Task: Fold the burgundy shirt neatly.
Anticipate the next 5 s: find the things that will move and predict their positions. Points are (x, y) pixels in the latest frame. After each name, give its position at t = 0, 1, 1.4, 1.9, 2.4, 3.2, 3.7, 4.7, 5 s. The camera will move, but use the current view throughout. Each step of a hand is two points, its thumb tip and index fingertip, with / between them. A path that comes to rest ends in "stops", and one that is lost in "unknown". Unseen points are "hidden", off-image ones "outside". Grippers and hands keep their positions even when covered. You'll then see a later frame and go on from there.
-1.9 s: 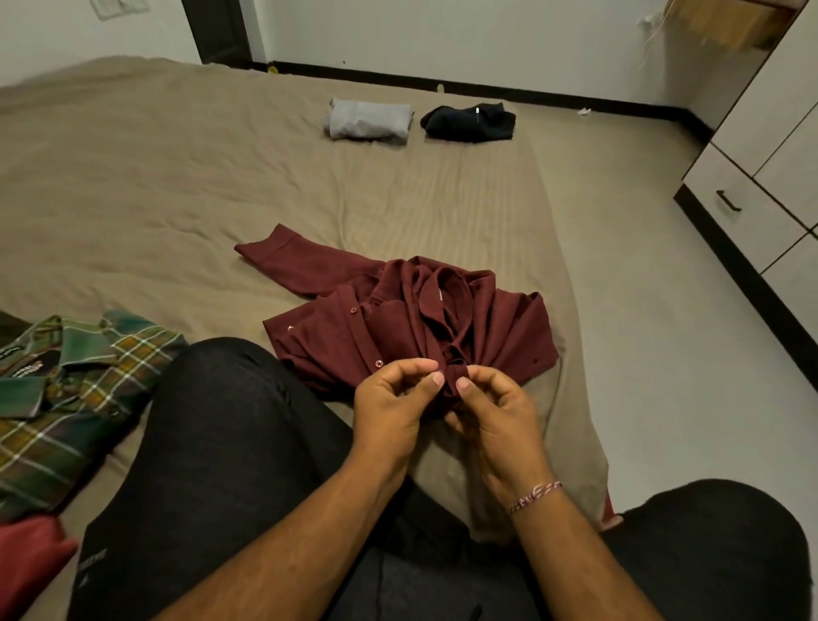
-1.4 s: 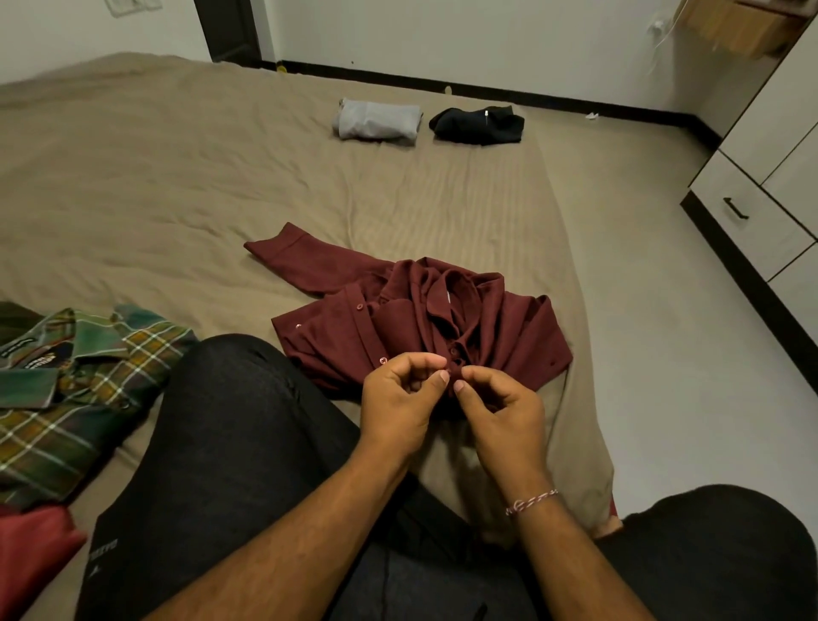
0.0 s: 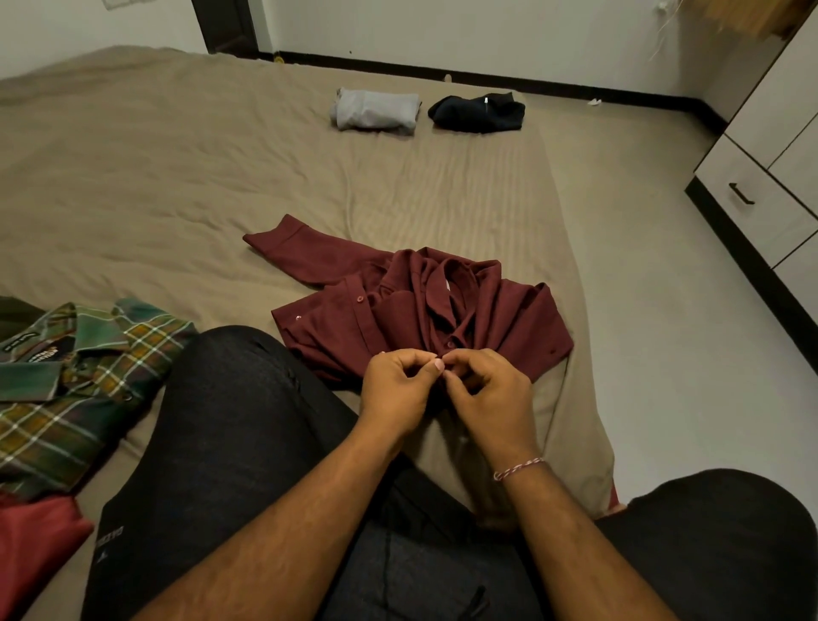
burgundy button-up shirt: (419, 307) (420, 305) (414, 312) (486, 128) (418, 281) (419, 321) stops
left hand: (439, 360)/(446, 359) (431, 345)/(443, 332) (392, 280)/(386, 276) outside (420, 315)/(429, 302) (432, 392)/(431, 382) (451, 392)/(448, 376) (449, 381)/(449, 378) (441, 383)/(445, 387)
right hand: (445, 371)/(445, 357) (452, 358)/(462, 349) (495, 324)/(491, 335) outside (484, 323)/(493, 329) (479, 395)/(481, 410) (464, 394)/(462, 387) (466, 386)/(466, 372) (456, 390)/(453, 371)

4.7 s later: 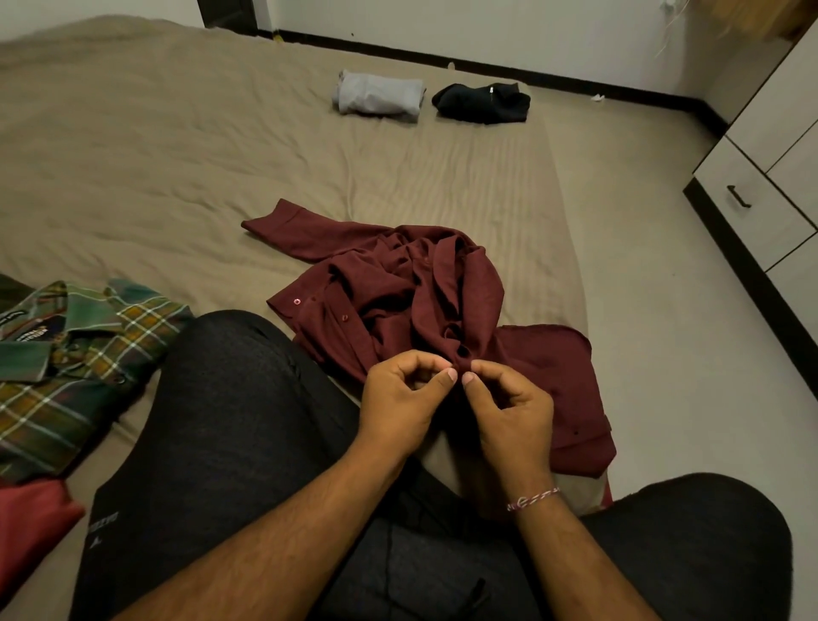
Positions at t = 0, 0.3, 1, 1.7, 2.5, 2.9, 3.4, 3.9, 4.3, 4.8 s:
burgundy button-up shirt: (422, 318) (423, 315) (423, 316) (424, 314) (424, 300) (428, 293) (443, 299) (439, 310) (480, 196) (431, 306)
left hand: (452, 373)/(451, 370) (443, 374)/(447, 378) (439, 370)/(450, 384) (443, 369)/(452, 379) (471, 371)/(478, 331) (454, 330)/(456, 337) (435, 330)/(435, 322) (370, 201)/(385, 194) (439, 9)/outside (438, 362)/(440, 344)
right hand: (469, 378)/(470, 365) (458, 382)/(456, 363) (450, 384)/(449, 365) (451, 379)/(452, 366) (483, 340)/(479, 334) (460, 336)/(460, 328) (479, 350)/(484, 352) (517, 284)/(522, 300) (586, 54)/(592, 60) (467, 371)/(469, 374)

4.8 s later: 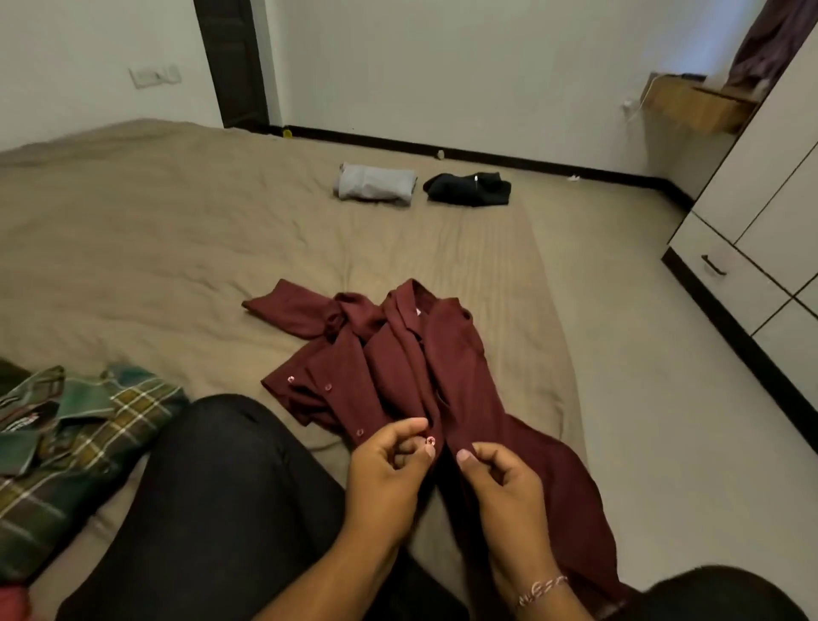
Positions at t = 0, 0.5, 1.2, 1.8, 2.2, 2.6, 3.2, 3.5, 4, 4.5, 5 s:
left hand: (430, 449)/(432, 430) (439, 453)/(439, 443) (440, 451)/(442, 447) (442, 446)/(447, 448) (436, 442)/(442, 446) (435, 443)/(444, 453) (453, 469)/(462, 430) (404, 419)/(420, 406) (353, 376)/(370, 367) (396, 399)/(401, 382) (445, 436)/(446, 428)
right hand: (459, 458)/(461, 461) (450, 461)/(453, 457) (453, 462)/(454, 444) (444, 459)/(442, 443) (443, 454)/(442, 439) (442, 457)/(443, 441) (476, 432)/(469, 430) (472, 426)/(466, 436) (448, 462)/(454, 459) (488, 447)/(481, 437) (478, 449)/(473, 433)

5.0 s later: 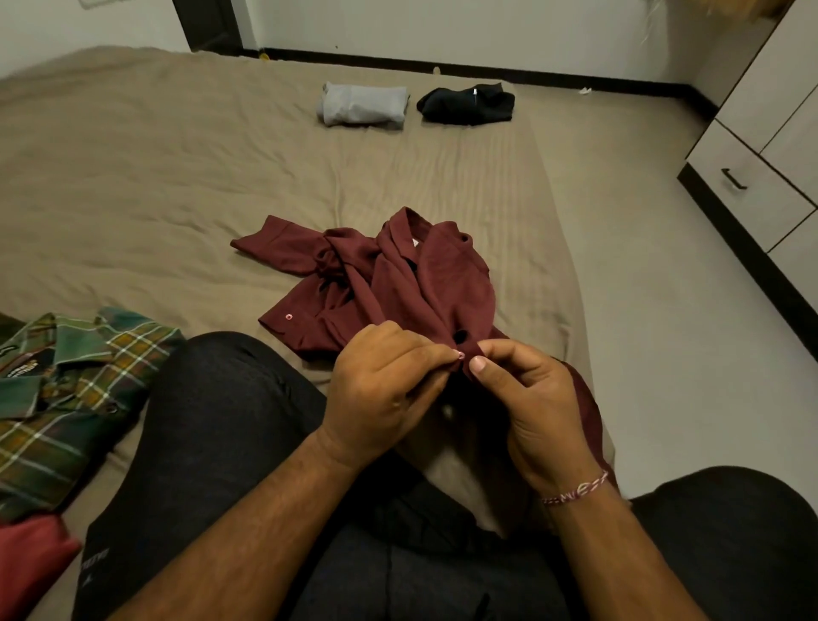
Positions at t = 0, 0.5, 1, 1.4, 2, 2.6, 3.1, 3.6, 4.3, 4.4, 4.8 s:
left hand: (443, 354)/(444, 346) (448, 362)/(450, 353) (448, 373)/(457, 344) (443, 364)/(445, 355) (435, 355)/(431, 349) (354, 306)/(364, 285) (404, 327)/(410, 311) (436, 350)/(437, 346) (448, 365)/(448, 360) (449, 374)/(453, 348) (450, 384)/(459, 360)
right hand: (477, 364)/(472, 350) (467, 368)/(469, 351) (462, 373)/(461, 364) (460, 368)/(461, 360) (455, 358)/(456, 357) (509, 369)/(506, 368) (505, 353)/(500, 348) (466, 361)/(475, 352) (466, 365)/(465, 350) (461, 371)/(459, 355) (462, 384)/(455, 372)

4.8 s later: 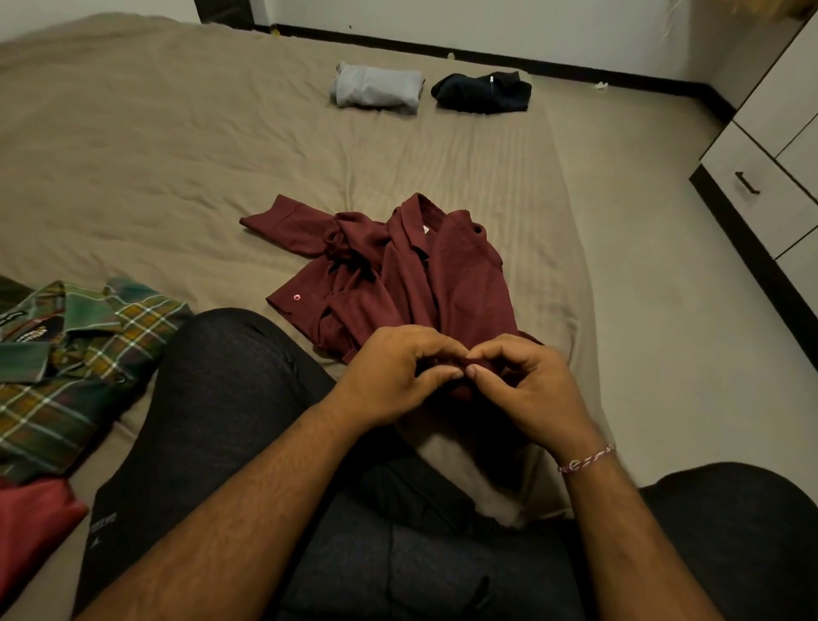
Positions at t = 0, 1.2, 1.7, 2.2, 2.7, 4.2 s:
left hand: (458, 372)/(469, 348) (452, 348)/(464, 316) (434, 337)/(437, 329) (415, 329)/(433, 306) (368, 281)/(370, 273) (463, 361)/(461, 357)
right hand: (470, 372)/(465, 360) (468, 351)/(471, 334) (459, 349)/(465, 347) (482, 336)/(491, 334) (514, 349)/(509, 346) (478, 362)/(480, 351)

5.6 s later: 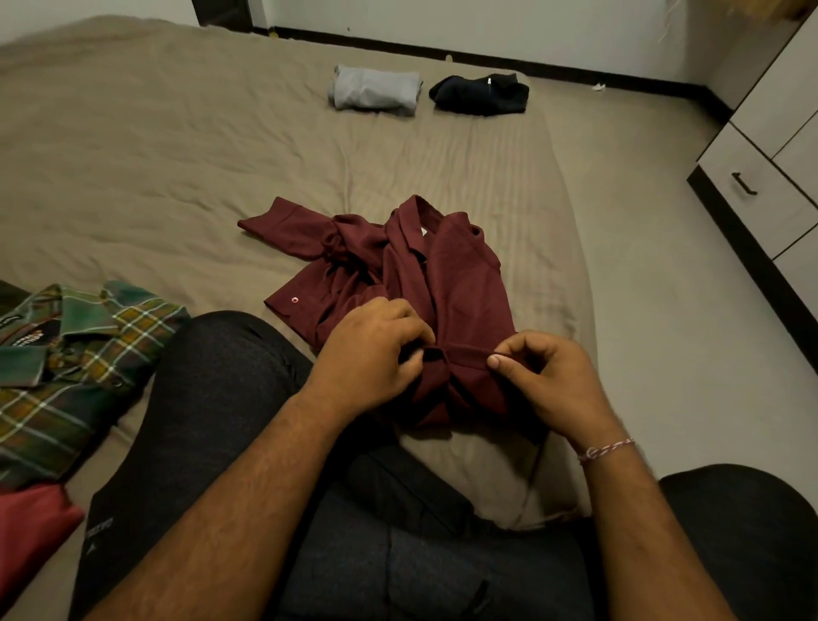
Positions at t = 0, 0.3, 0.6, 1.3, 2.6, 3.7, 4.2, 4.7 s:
burgundy button-up shirt: (419, 305) (420, 312) (421, 312) (417, 337) (427, 330) (404, 326) (405, 320) (406, 319)
left hand: (424, 352)/(432, 343) (394, 349)/(403, 341) (399, 316)/(397, 314) (379, 288)/(388, 289) (421, 323)/(424, 293) (371, 234)/(351, 207) (329, 184)/(334, 186) (259, 187)/(250, 173)
right hand: (489, 360)/(495, 360) (522, 337)/(528, 345) (544, 320)/(533, 334) (480, 333)/(486, 318) (471, 318)/(474, 302) (442, 330)/(434, 321) (484, 347)/(489, 328) (489, 307)/(501, 297)

